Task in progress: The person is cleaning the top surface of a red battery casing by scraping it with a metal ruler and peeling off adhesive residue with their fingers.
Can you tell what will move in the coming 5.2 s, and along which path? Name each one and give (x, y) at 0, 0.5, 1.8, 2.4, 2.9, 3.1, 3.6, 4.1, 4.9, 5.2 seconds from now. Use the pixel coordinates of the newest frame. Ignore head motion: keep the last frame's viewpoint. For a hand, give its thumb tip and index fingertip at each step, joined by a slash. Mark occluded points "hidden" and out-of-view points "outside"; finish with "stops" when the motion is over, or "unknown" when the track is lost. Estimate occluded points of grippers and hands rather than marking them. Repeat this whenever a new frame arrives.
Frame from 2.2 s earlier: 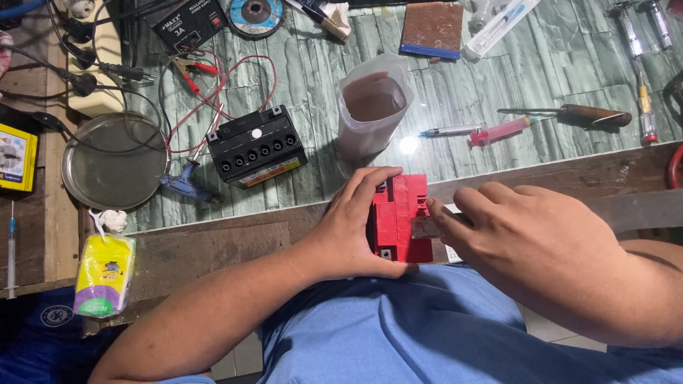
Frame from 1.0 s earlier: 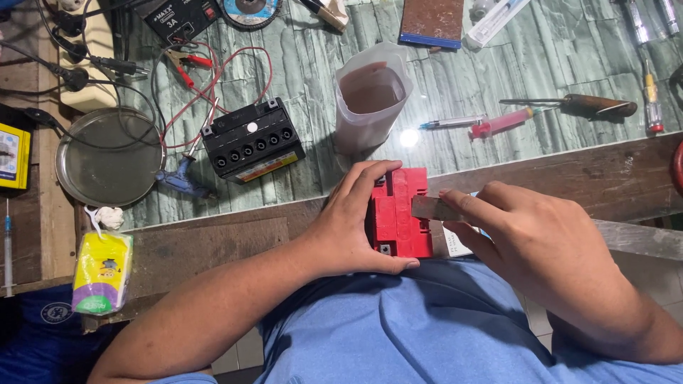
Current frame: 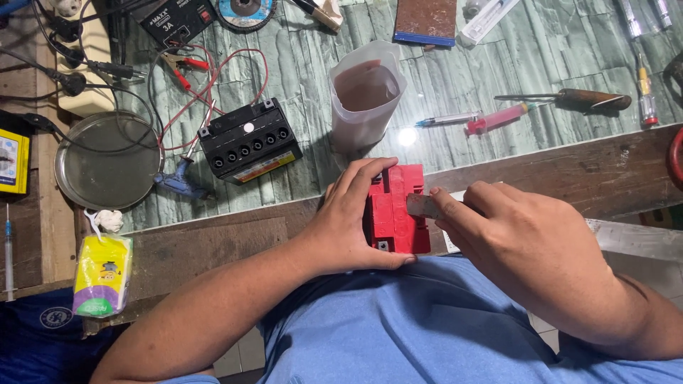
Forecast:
metal ruler: (560, 228) (559, 208) (556, 220) (539, 220) (524, 217) (531, 214) (547, 209) (553, 211) (555, 197) (545, 198)
right hand: (446, 215)/(442, 201) (453, 218)/(439, 192) (451, 224)/(439, 194) (462, 229)/(442, 198) (486, 225)/(432, 217) (459, 239)/(427, 217) (469, 238)/(431, 212) (470, 239)/(432, 214) (462, 235)/(434, 212) (452, 216)/(441, 200)

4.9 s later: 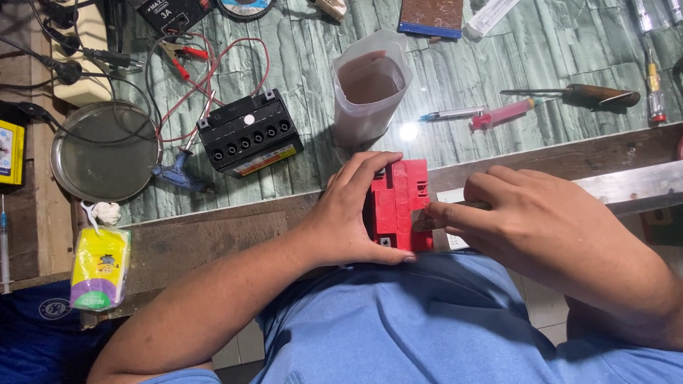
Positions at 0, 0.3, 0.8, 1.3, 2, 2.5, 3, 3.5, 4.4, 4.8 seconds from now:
metal ruler: (560, 196) (550, 197) (548, 198) (534, 196) (461, 210) (517, 208) (572, 182) (542, 154) (527, 140) (529, 136)
left hand: (410, 262)/(399, 156) (411, 264)/(400, 156) (411, 263)/(400, 157) (411, 266)/(400, 155) (386, 231)/(395, 222) (370, 208)/(369, 198) (394, 199)/(393, 178) (392, 194)/(392, 183) (391, 194)/(392, 190) (394, 195)/(393, 191)
right hand: (464, 233)/(436, 209) (455, 214)/(444, 197) (452, 208)/(448, 191) (443, 218)/(439, 182) (439, 229)/(415, 207) (466, 220)/(444, 199) (574, 206)/(557, 205) (548, 136)/(535, 167) (521, 132)/(513, 156) (508, 136)/(506, 159)

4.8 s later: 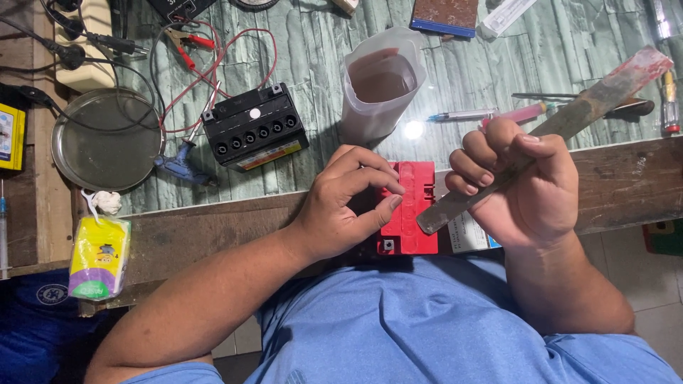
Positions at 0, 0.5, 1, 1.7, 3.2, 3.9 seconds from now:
metal ruler: (544, 142) (550, 121) (515, 107) (521, 112) (480, 105) (510, 137)
left hand: (400, 196)/(399, 192) (379, 194)/(391, 197) (416, 278)/(404, 190) (422, 266)/(402, 197) stops
right hand: (522, 140)/(518, 164) (519, 128)/(502, 132) (501, 111)/(473, 125) (502, 114)/(483, 143) (464, 106)/(456, 136) (501, 127)/(479, 148)

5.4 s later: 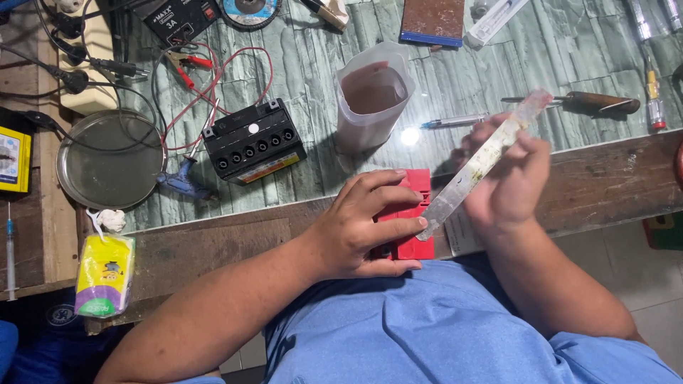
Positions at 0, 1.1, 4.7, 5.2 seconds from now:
metal ruler: (485, 163) (487, 169) (498, 194) (503, 195)
left hand: (417, 272)/(420, 226) (417, 270)/(403, 168) (576, 334)/(638, 313) (354, 198)/(343, 206)
right hand: (518, 132)/(501, 124) (433, 228)/(448, 182) (460, 231)/(436, 217) (460, 232)/(435, 216)

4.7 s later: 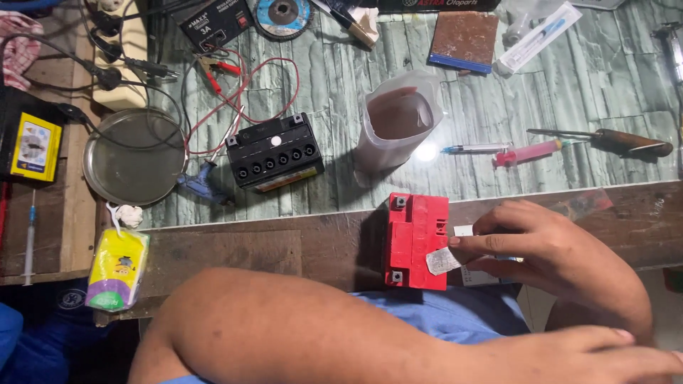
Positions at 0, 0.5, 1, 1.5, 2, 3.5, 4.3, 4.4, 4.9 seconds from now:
metal ruler: (520, 231) (525, 233) (540, 235) (526, 222) (525, 233) (568, 260) (566, 251) stops
left hand: outside/(662, 374) (373, 224)/(360, 230) (397, 280)/(381, 223) (418, 304)/(417, 191) (416, 303)/(418, 188) (413, 296)/(407, 174) (418, 301)/(409, 175) stops
right hand: (476, 265)/(453, 248) (477, 265)/(452, 246) (479, 267)/(450, 244) (474, 258)/(441, 245) (471, 262)/(447, 242) (471, 275)/(467, 267) (484, 264)/(484, 245) (480, 270)/(478, 245) (469, 274)/(466, 249)

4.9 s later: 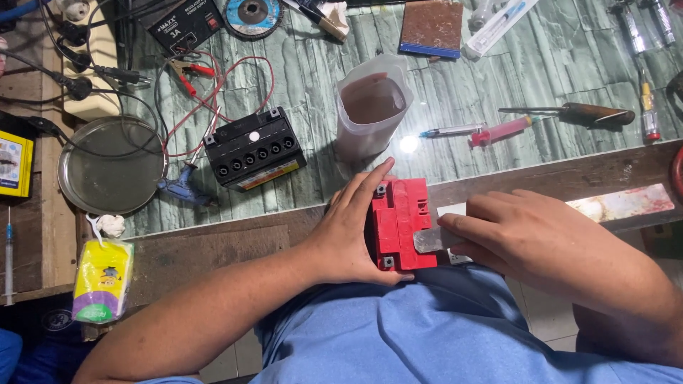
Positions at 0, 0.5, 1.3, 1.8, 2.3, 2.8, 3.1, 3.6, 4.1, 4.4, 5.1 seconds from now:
metal ruler: (544, 220) (521, 191) (519, 181) (499, 196) (489, 199) (535, 211) (553, 221) (558, 232) (520, 234) (544, 230) (553, 241)
left hand: (408, 282)/(390, 160) (388, 272)/(398, 172) (382, 274)/(406, 184) (380, 271)/(406, 183) (380, 271)/(406, 183) (394, 281)/(400, 183) (397, 280)/(393, 182) (399, 278)/(391, 183) (400, 282)/(393, 182) stops
right hand: (454, 250)/(449, 227) (452, 247)/(443, 220) (442, 249)/(457, 221) (440, 246)/(442, 222) (440, 249)/(435, 227) (446, 252)/(453, 224) (439, 250)/(456, 224) (432, 255)/(450, 231) (440, 262)/(444, 241) (453, 261)/(445, 230) (450, 289)/(445, 257)

